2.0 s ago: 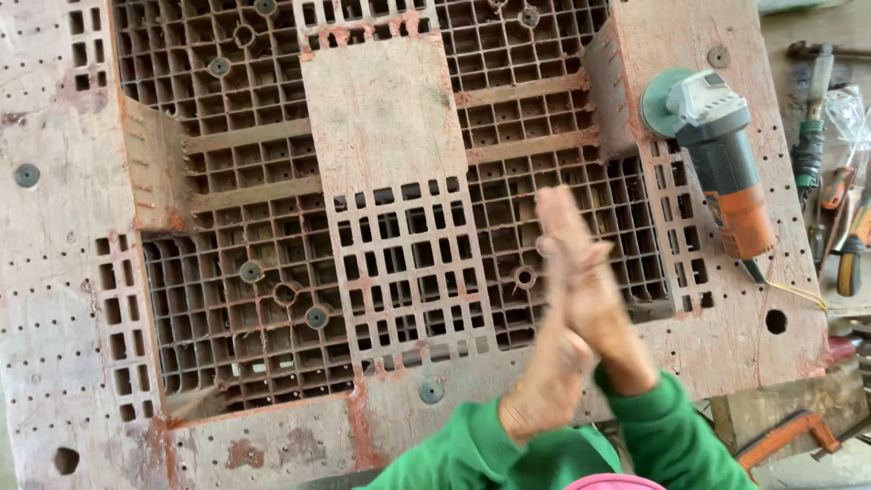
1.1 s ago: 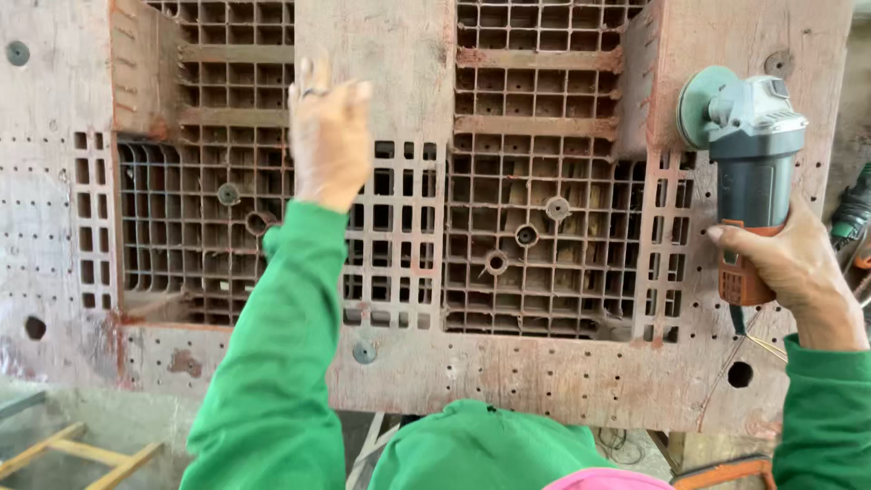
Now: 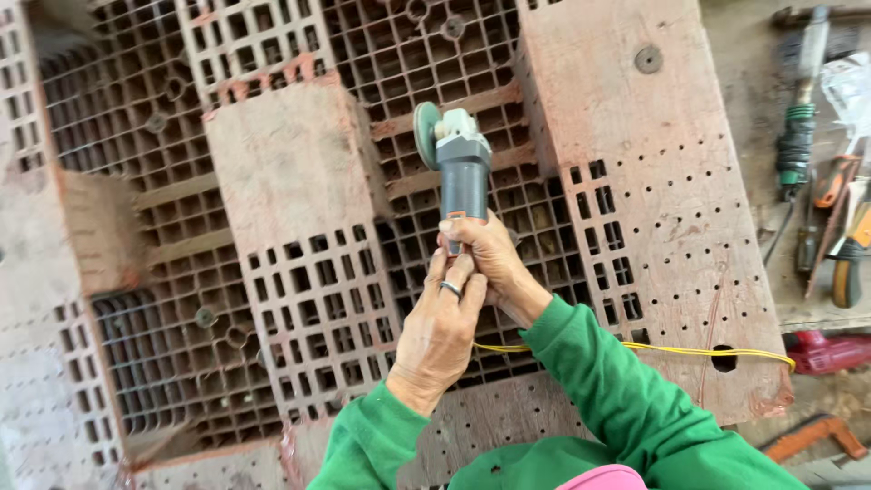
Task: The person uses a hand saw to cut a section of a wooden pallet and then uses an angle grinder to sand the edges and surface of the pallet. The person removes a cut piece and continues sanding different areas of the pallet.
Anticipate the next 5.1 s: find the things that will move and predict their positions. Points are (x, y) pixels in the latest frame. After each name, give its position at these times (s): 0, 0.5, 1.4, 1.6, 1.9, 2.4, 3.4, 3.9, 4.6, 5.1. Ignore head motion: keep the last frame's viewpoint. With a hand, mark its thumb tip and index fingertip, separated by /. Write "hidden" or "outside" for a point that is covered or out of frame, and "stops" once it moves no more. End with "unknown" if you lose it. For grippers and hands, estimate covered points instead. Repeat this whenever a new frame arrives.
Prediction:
grey and orange angle grinder: (464, 195) (446, 150) (431, 183) (433, 188) (432, 188) (433, 184) (427, 176) (421, 164) (430, 165) (418, 148)
left hand: (468, 304)/(479, 268) (465, 254)/(460, 229) (454, 197)/(444, 201) (454, 200)/(445, 204) (452, 202)/(440, 204) (455, 199)/(442, 198) (453, 190)/(439, 189) (446, 173)/(430, 171) (450, 175)/(435, 176) (444, 158)/(428, 156)
right hand: (449, 223)/(454, 214) (432, 192)/(441, 181) (426, 234)/(420, 218) (428, 234)/(423, 221) (427, 235)/(422, 224) (431, 236)/(426, 226) (430, 229)/(427, 221) (423, 213)/(421, 209) (427, 210)/(424, 199) (420, 196)/(420, 193)

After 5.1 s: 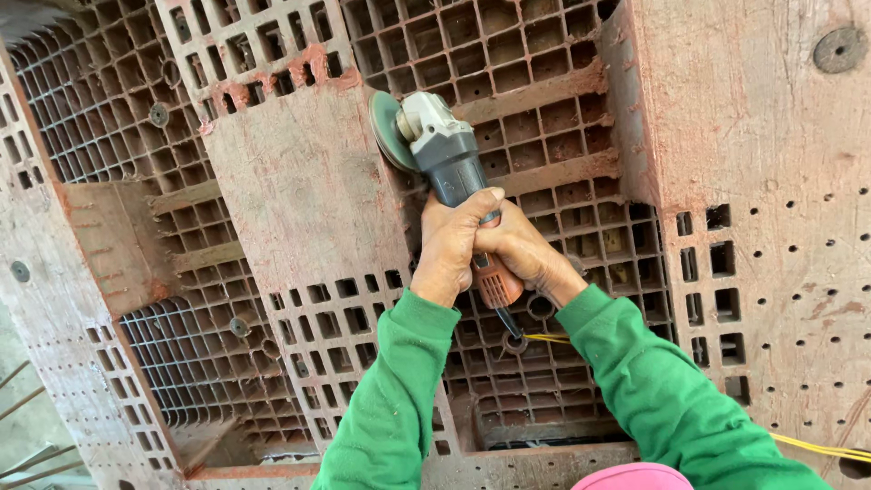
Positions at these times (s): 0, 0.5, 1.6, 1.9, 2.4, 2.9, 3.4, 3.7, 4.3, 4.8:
grey and orange angle grinder: (463, 192) (466, 193) (469, 189) (472, 204) (486, 251) (476, 204) (491, 252) (505, 287) (484, 252) (495, 280)
left hand: (496, 194)/(474, 183) (498, 196)/(478, 189) (506, 186)/(480, 178) (510, 200)/(487, 195) (524, 247)/(498, 237) (512, 198)/(491, 195) (525, 250)/(502, 239) (540, 281)/(516, 264) (517, 251)/(498, 238) (526, 281)/(506, 266)
right hand: (464, 238)/(463, 226) (467, 240)/(463, 223) (481, 236)/(472, 219) (488, 250)/(478, 233) (499, 302)/(486, 280) (490, 251)/(478, 232) (507, 303)/(493, 286) (512, 334)/(498, 306) (489, 297)/(481, 277) (497, 328)/(488, 305)

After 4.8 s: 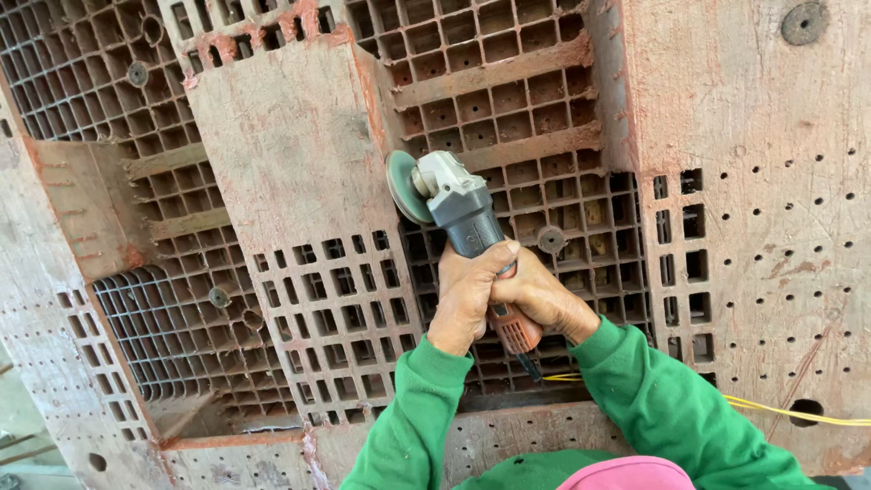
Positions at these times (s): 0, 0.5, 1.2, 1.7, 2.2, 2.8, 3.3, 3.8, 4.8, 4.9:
grey and orange angle grinder: (479, 246) (478, 242) (481, 235) (486, 234) (487, 245) (491, 251) (491, 253) (490, 232) (502, 259) (504, 267)
left hand: (509, 246)/(490, 233) (510, 239)/(492, 230) (511, 235)/(496, 226) (516, 237)/(505, 233) (520, 251)/(501, 239) (520, 259)/(496, 241) (522, 259)/(499, 240) (526, 239)/(504, 225) (534, 257)/(517, 244) (536, 266)/(517, 253)
right hand: (480, 292)/(472, 273) (481, 288)/(473, 264) (482, 280)/(476, 263) (491, 280)/(484, 260) (494, 293)/(488, 271) (502, 297)/(495, 270) (501, 297)/(494, 276) (509, 281)/(497, 247) (522, 306)/(506, 279) (524, 315)/(509, 288)

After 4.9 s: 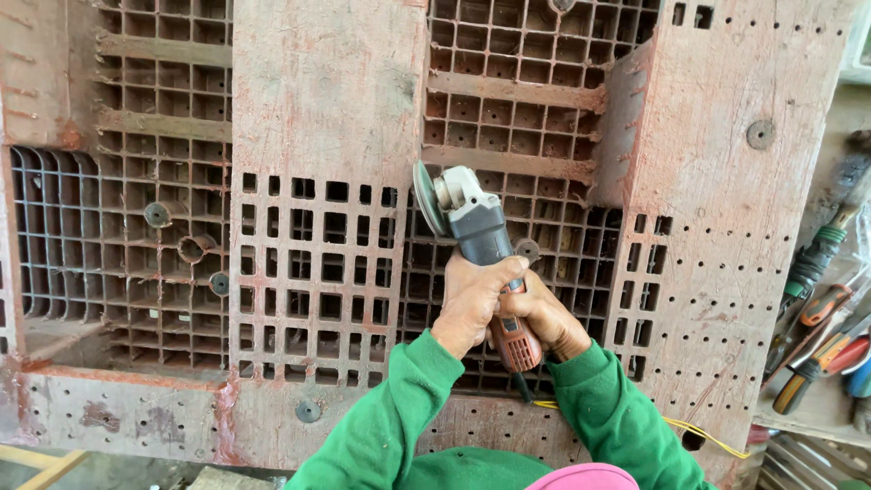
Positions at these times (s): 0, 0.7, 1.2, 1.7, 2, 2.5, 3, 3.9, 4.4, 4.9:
grey and orange angle grinder: (487, 259) (476, 241) (473, 239) (479, 219) (474, 221) (475, 223) (479, 214) (482, 183) (484, 176) (468, 268)
left hand: (521, 262)/(502, 249) (508, 248)/(490, 238) (500, 248)/(485, 234) (506, 231)/(492, 223) (500, 228)/(488, 222) (503, 228)/(490, 220) (507, 218)/(495, 212) (512, 183)/(501, 186) (515, 180)/(504, 185) (499, 275)/(483, 261)
right hand: (496, 306)/(481, 282) (470, 289)/(462, 269) (468, 286)/(462, 269) (473, 271)/(465, 251) (469, 266)/(462, 252) (471, 266)/(465, 246) (474, 260)/(467, 245) (484, 227)/(471, 209) (487, 223)/(470, 202) (464, 317)/(454, 297)

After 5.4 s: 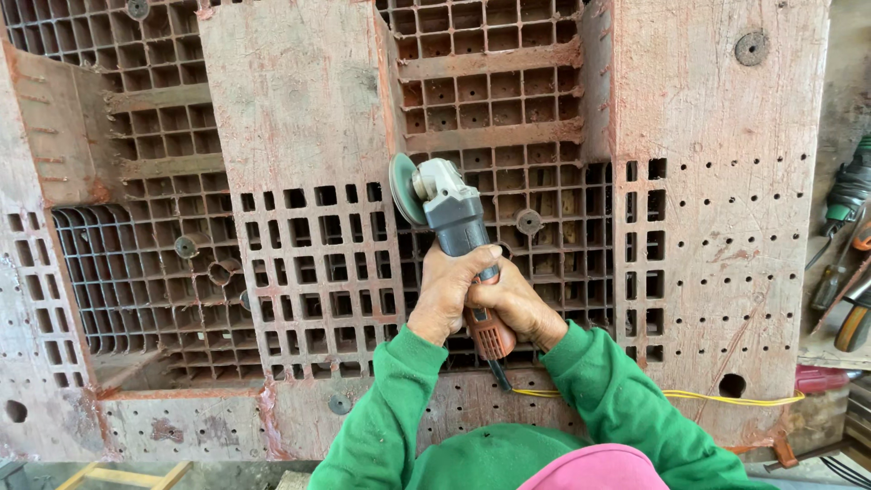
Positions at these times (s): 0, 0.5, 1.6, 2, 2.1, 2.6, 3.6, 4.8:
grey and orange angle grinder: (465, 250) (467, 252) (498, 243) (528, 209) (528, 191) (543, 97) (541, 138) (538, 194)
left hand: (493, 252)/(478, 239) (496, 255)/(483, 243) (526, 256)/(515, 240) (546, 223)/(561, 201) (542, 201)/(562, 185) (565, 98)/(570, 110) (561, 138)/(564, 151) (559, 197)/(564, 205)
right hand: (469, 296)/(461, 281) (469, 298)/(461, 282) (483, 295)/(505, 260) (513, 280)/(562, 206) (516, 264)/(560, 192) (512, 178)/(580, 108) (503, 207)/(575, 147) (501, 258)/(572, 207)

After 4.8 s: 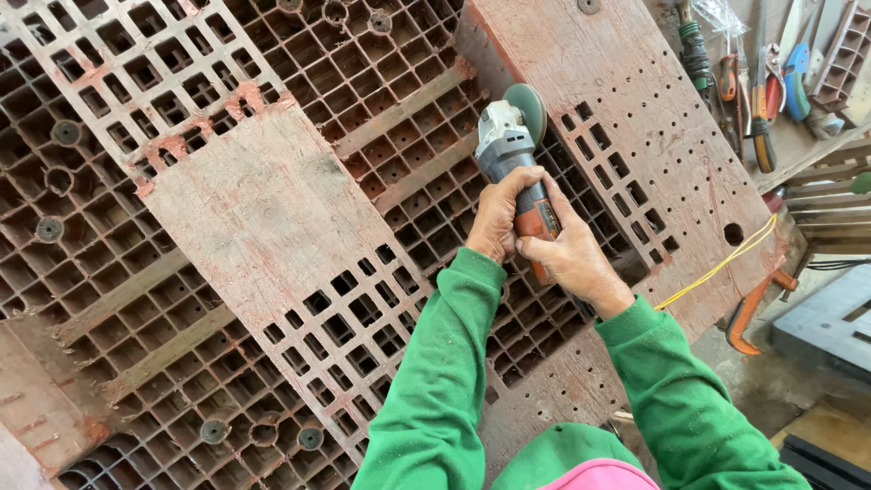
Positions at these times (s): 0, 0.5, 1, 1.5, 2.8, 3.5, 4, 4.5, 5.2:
grey and orange angle grinder: (516, 178) (526, 194) (535, 209) (504, 172) (498, 148) (483, 122) (478, 129) (473, 108) (475, 111)
left hand: (534, 170)/(537, 177) (543, 187)/(546, 191) (554, 203)/(553, 207) (514, 163)/(516, 168) (516, 140)/(514, 148) (501, 112)/(500, 122) (498, 115)/(492, 125) (491, 95)/(490, 108) (490, 99)/(490, 113)
right hand: (523, 242)/(547, 173) (533, 259)/(557, 189) (539, 275)/(565, 204) (517, 241)/(528, 165) (519, 212)/(524, 143) (506, 187)/(507, 116) (503, 189)/(503, 121) (497, 172)/(500, 101) (496, 174)/(499, 105)

